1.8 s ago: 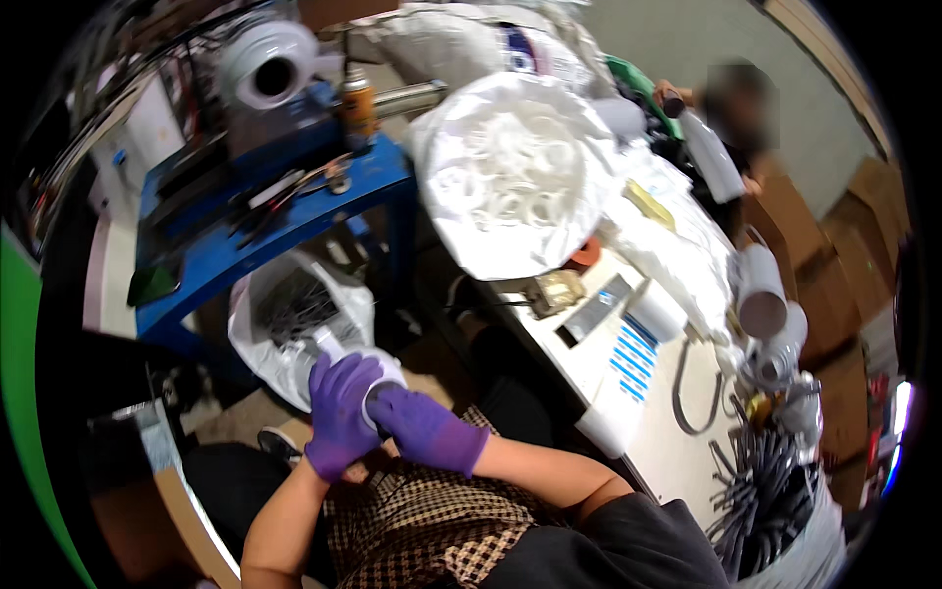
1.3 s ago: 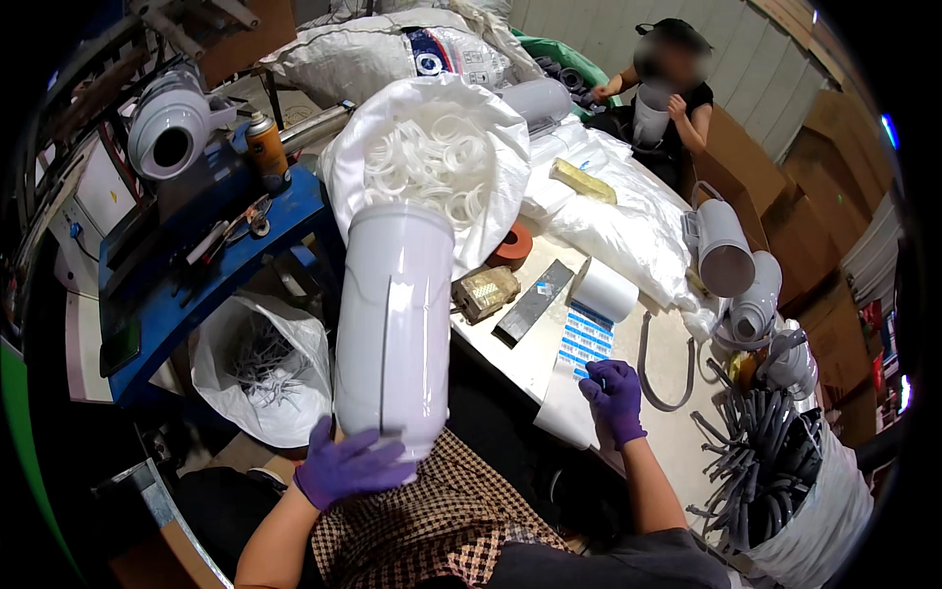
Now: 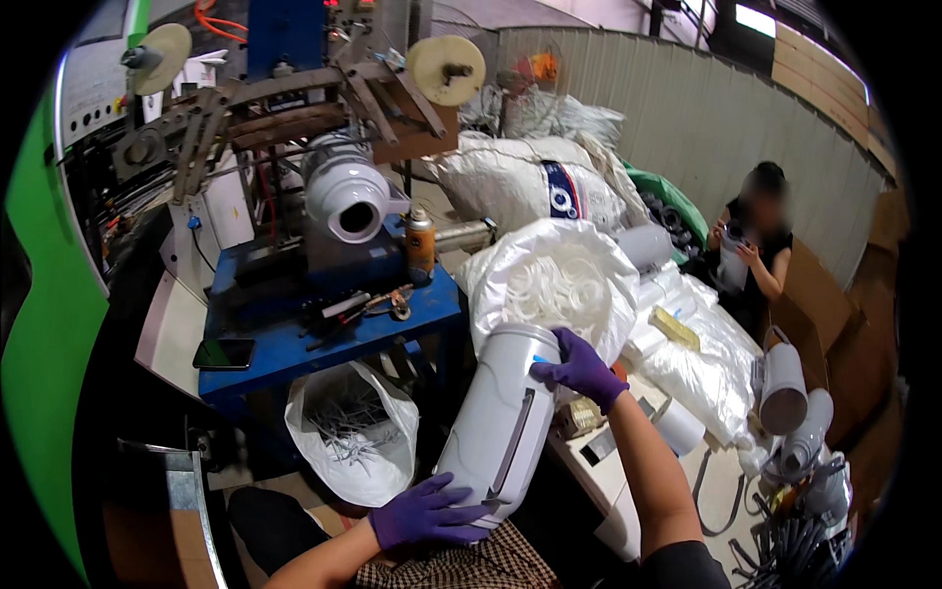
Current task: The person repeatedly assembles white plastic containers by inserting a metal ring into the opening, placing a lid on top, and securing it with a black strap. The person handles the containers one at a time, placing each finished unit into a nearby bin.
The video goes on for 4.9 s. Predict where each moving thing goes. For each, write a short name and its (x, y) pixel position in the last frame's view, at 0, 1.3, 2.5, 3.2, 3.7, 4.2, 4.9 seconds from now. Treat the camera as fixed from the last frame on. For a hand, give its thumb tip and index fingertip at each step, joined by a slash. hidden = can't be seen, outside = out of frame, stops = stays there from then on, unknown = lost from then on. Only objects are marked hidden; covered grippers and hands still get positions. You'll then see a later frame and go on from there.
white plastic thermos shell: (500, 420) (347, 218) (351, 187) stops
white plastic thermos shell: (346, 191) (446, 515) (439, 511) (423, 499) (430, 505) (412, 511) (411, 508)
dark gray strap handle: (720, 493) (720, 493) (720, 493) (714, 455) (394, 336) (373, 346) (356, 340)
left hand: (457, 528)/(479, 527) (375, 308)/(369, 241) (408, 534)/(420, 505) (350, 405)/(355, 391) (365, 396)/(391, 398) (356, 404)/(382, 403) (315, 398)/(359, 400)
right hand: (538, 361)/(544, 336) (457, 549)/(466, 530) (590, 414)/(589, 402) (744, 447)/(744, 443) (468, 376)/(452, 366) (475, 375)/(444, 370) (460, 376)/(412, 365)

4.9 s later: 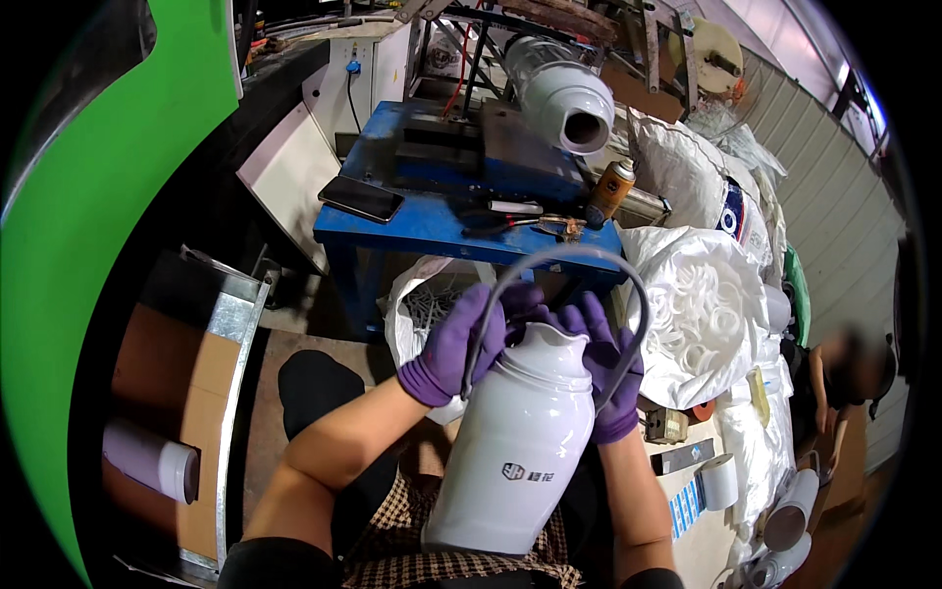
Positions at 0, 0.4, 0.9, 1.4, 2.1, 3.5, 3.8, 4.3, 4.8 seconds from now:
white plastic thermos shell: (515, 442) (512, 445) (519, 443) (519, 446) (796, 356) hidden hidden (800, 451) (800, 451)
white plastic thermos shell: (152, 459) (152, 459) (152, 459) (152, 459) hidden (159, 461) (189, 422) (617, 462) (583, 438)
dark gray strap handle: (574, 252) (567, 278) (568, 247) (559, 244) (749, 487) hidden hidden hidden hidden
white plastic sprue: hidden hidden hidden hidden hidden hidden hidden (626, 432) (524, 442)
left hand: (482, 288)/(525, 310) (525, 333)/(557, 319) (519, 328)/(559, 323) (518, 313)/(547, 322) (470, 308)/(487, 305) (171, 467)/(178, 464) (163, 457)/(154, 455) (215, 367)/(229, 324) (510, 479)/(528, 391)
right hand: (631, 335)/(582, 300) (611, 354)/(603, 324) (602, 347)/(582, 325) (619, 310)/(586, 301) (783, 459)/(783, 429) outside (451, 562)/(430, 548) (572, 502)/(625, 377) (496, 492)/(565, 402)

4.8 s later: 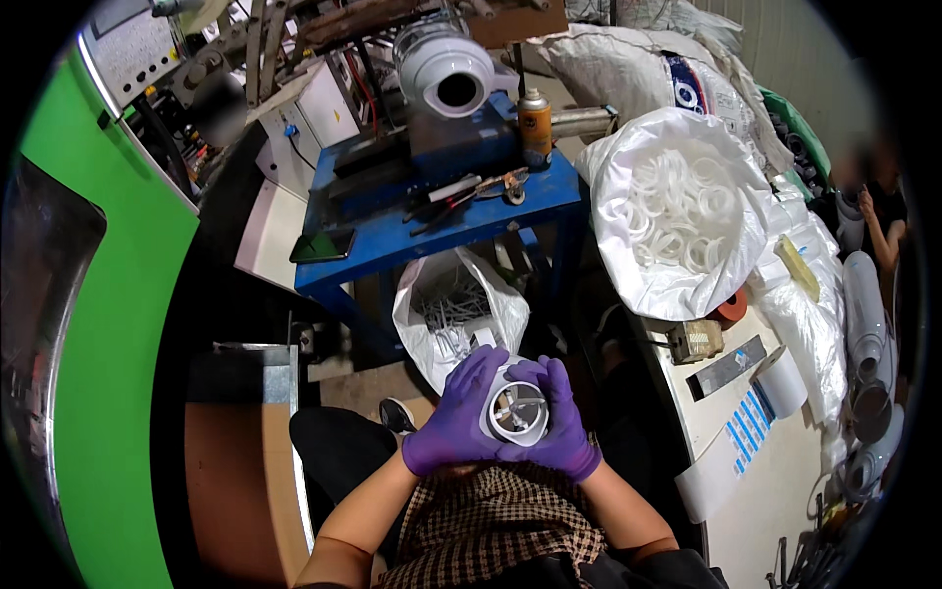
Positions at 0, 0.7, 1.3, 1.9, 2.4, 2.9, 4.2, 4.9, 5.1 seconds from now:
white plastic thermos shell: (508, 398) (503, 412) (423, 368) (440, 338) (416, 345) (412, 366) (417, 379) (590, 354) (631, 340)
white plastic ring: hidden hidden hidden hidden hidden (595, 353) (505, 409) hidden hidden
white plastic sprue: (517, 409) (519, 450) hidden hidden hidden hidden hidden hidden hidden
left hand: (521, 449)/(509, 358) (526, 465)/(515, 404) (507, 425)/(502, 379) (503, 375)/(499, 347) (474, 371)/(440, 331) (483, 394)/(453, 345) (501, 425)/(494, 379) (518, 445)/(538, 453) (547, 451)/(571, 465)
right hand: (499, 465)/(542, 358) (522, 482)/(514, 462) (504, 442)/(501, 420) (478, 415)/(483, 374) (647, 254)/(654, 242) (601, 385)/(600, 365) (495, 431)/(496, 420) (739, 436)/(750, 422) (731, 432)/(739, 426)

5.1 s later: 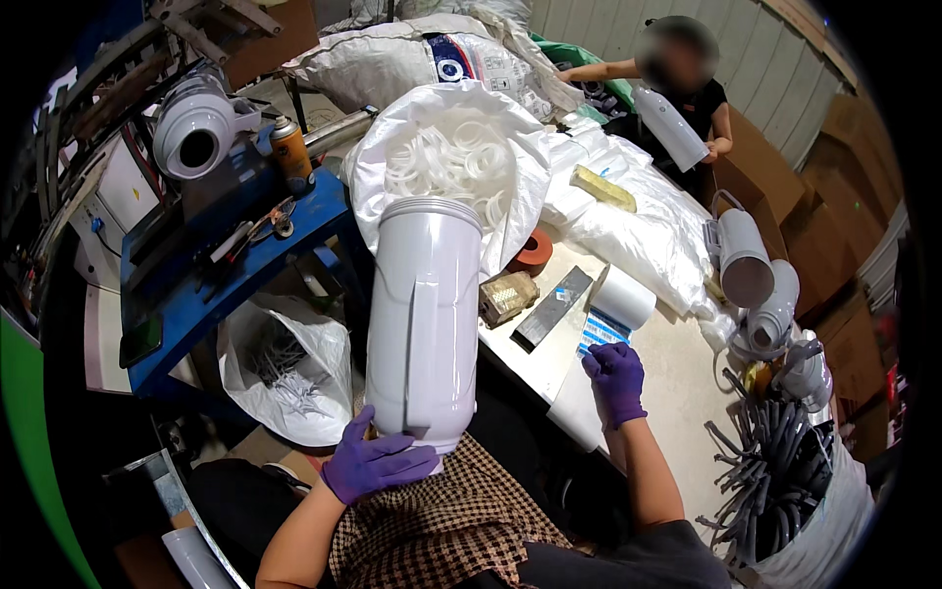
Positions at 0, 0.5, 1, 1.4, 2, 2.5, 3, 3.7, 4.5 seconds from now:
white plastic thermos shell: (196, 125) (196, 125) (196, 125) (196, 125) (201, 134) (392, 418) (383, 430) (386, 427) (329, 420)
white plastic thermos shell: (424, 327) (426, 319) (417, 323) (334, 312) (126, 386) (166, 171) (64, 243) stops
small blue and white sticker: (587, 352) (600, 337) (447, 248) (448, 211) (88, 304) hidden hidden hidden hidden
left hand: (407, 457)/(434, 461) (417, 449)/(446, 455) (417, 451)/(452, 457) (377, 466)/(313, 390) (186, 512)/(152, 500) (229, 279)/(215, 239) (265, 233)/(288, 186) (364, 422)/(377, 413) (277, 416)/(273, 399)
right hand: (588, 361)/(594, 352) (590, 318)/(595, 316) (442, 244)/(463, 227) (454, 179)/(457, 192) (223, 195)/(226, 166) (410, 450)/(418, 430) (394, 455)/(391, 439) (466, 283)/(471, 243) (636, 292)/(646, 268)

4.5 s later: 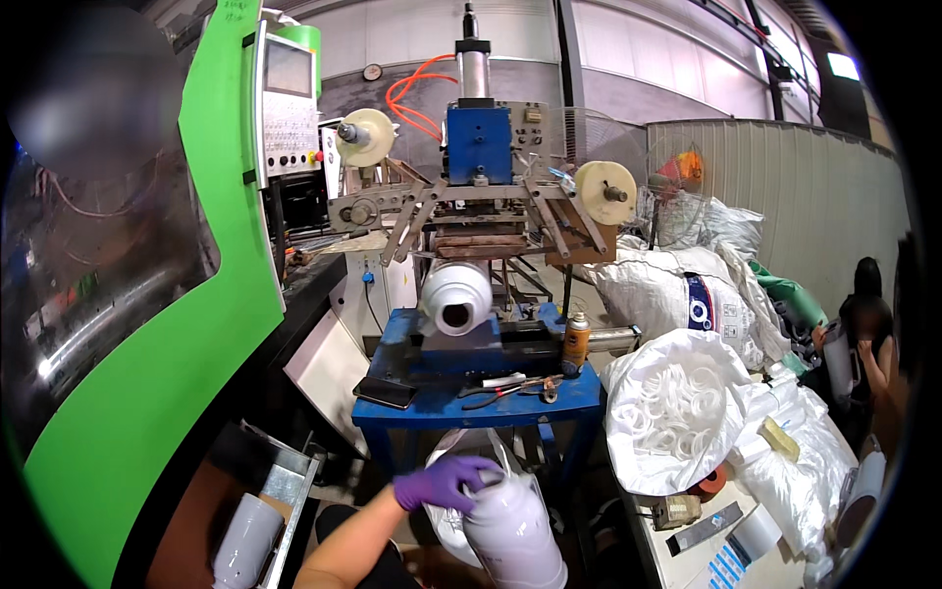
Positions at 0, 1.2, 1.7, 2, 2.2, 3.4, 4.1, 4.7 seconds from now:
white plastic thermos shell: (514, 533) (491, 538) (480, 533) (467, 524) (476, 531) (471, 517) (499, 527) (850, 412)
dark gray strap handle: hidden (528, 422) (553, 430) (520, 399) (505, 385) (477, 526) (535, 399) (804, 550)
left hand: (474, 510)/(479, 498) (487, 458)/(498, 463) (501, 473)/(502, 471) (461, 475)/(470, 482) (445, 432)/(470, 449) (484, 463)/(516, 457) (502, 480)/(509, 474) (472, 505)/(477, 505)
right hand: (770, 535)/(786, 515) (576, 460)/(583, 430) (559, 461)/(541, 442) (530, 473)/(517, 445) (546, 467)/(552, 438) (510, 518)/(514, 512) (567, 455)/(545, 442) (843, 506)/(837, 501)

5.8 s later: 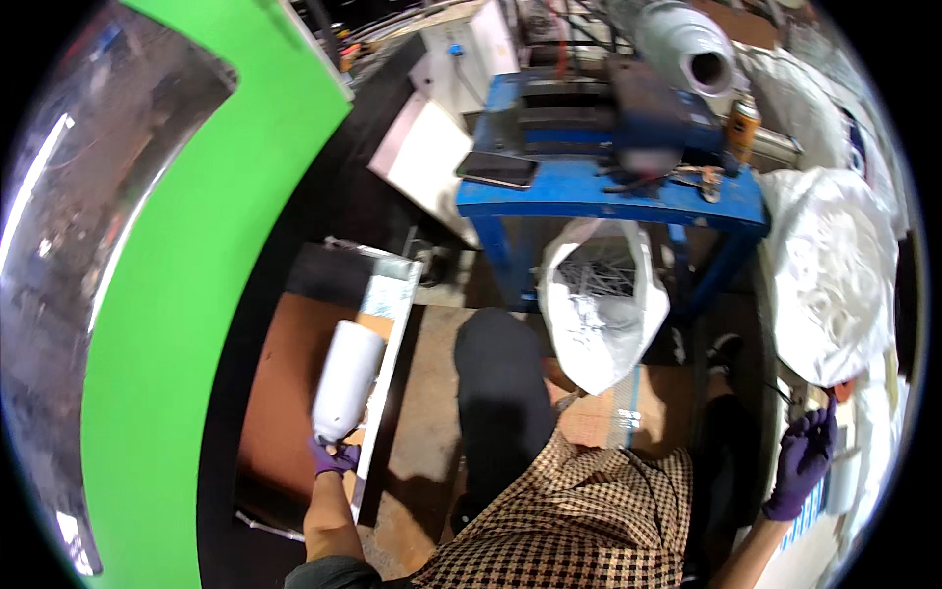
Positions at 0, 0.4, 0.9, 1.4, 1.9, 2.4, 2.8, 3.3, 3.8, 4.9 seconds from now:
white plastic thermos shell: (346, 383) (341, 336) (576, 356) (646, 393) (626, 339) (626, 322) (636, 310) (636, 326) (634, 349) (644, 350)
white plastic sprue: hidden hidden (577, 417) (631, 388) hidden hidden hidden hidden hidden hidden
left hand: (327, 431)/(341, 426) (311, 353)/(308, 352) (558, 440)/(559, 414) (637, 428)/(651, 350) (641, 439)/(673, 386) (660, 387)/(681, 345) (621, 326)/(592, 248) (637, 354)/(617, 268) (651, 390)/(651, 298) (650, 413)/(675, 361)
right hand: (808, 433)/(831, 399) (796, 442)/(798, 419) (663, 442)/(672, 405) (645, 435)/(656, 397) (630, 437)/(626, 412) (625, 411)/(632, 372) (802, 315)/(811, 297) (842, 307)/(856, 279) (677, 410)/(691, 409) (625, 422)/(629, 397)

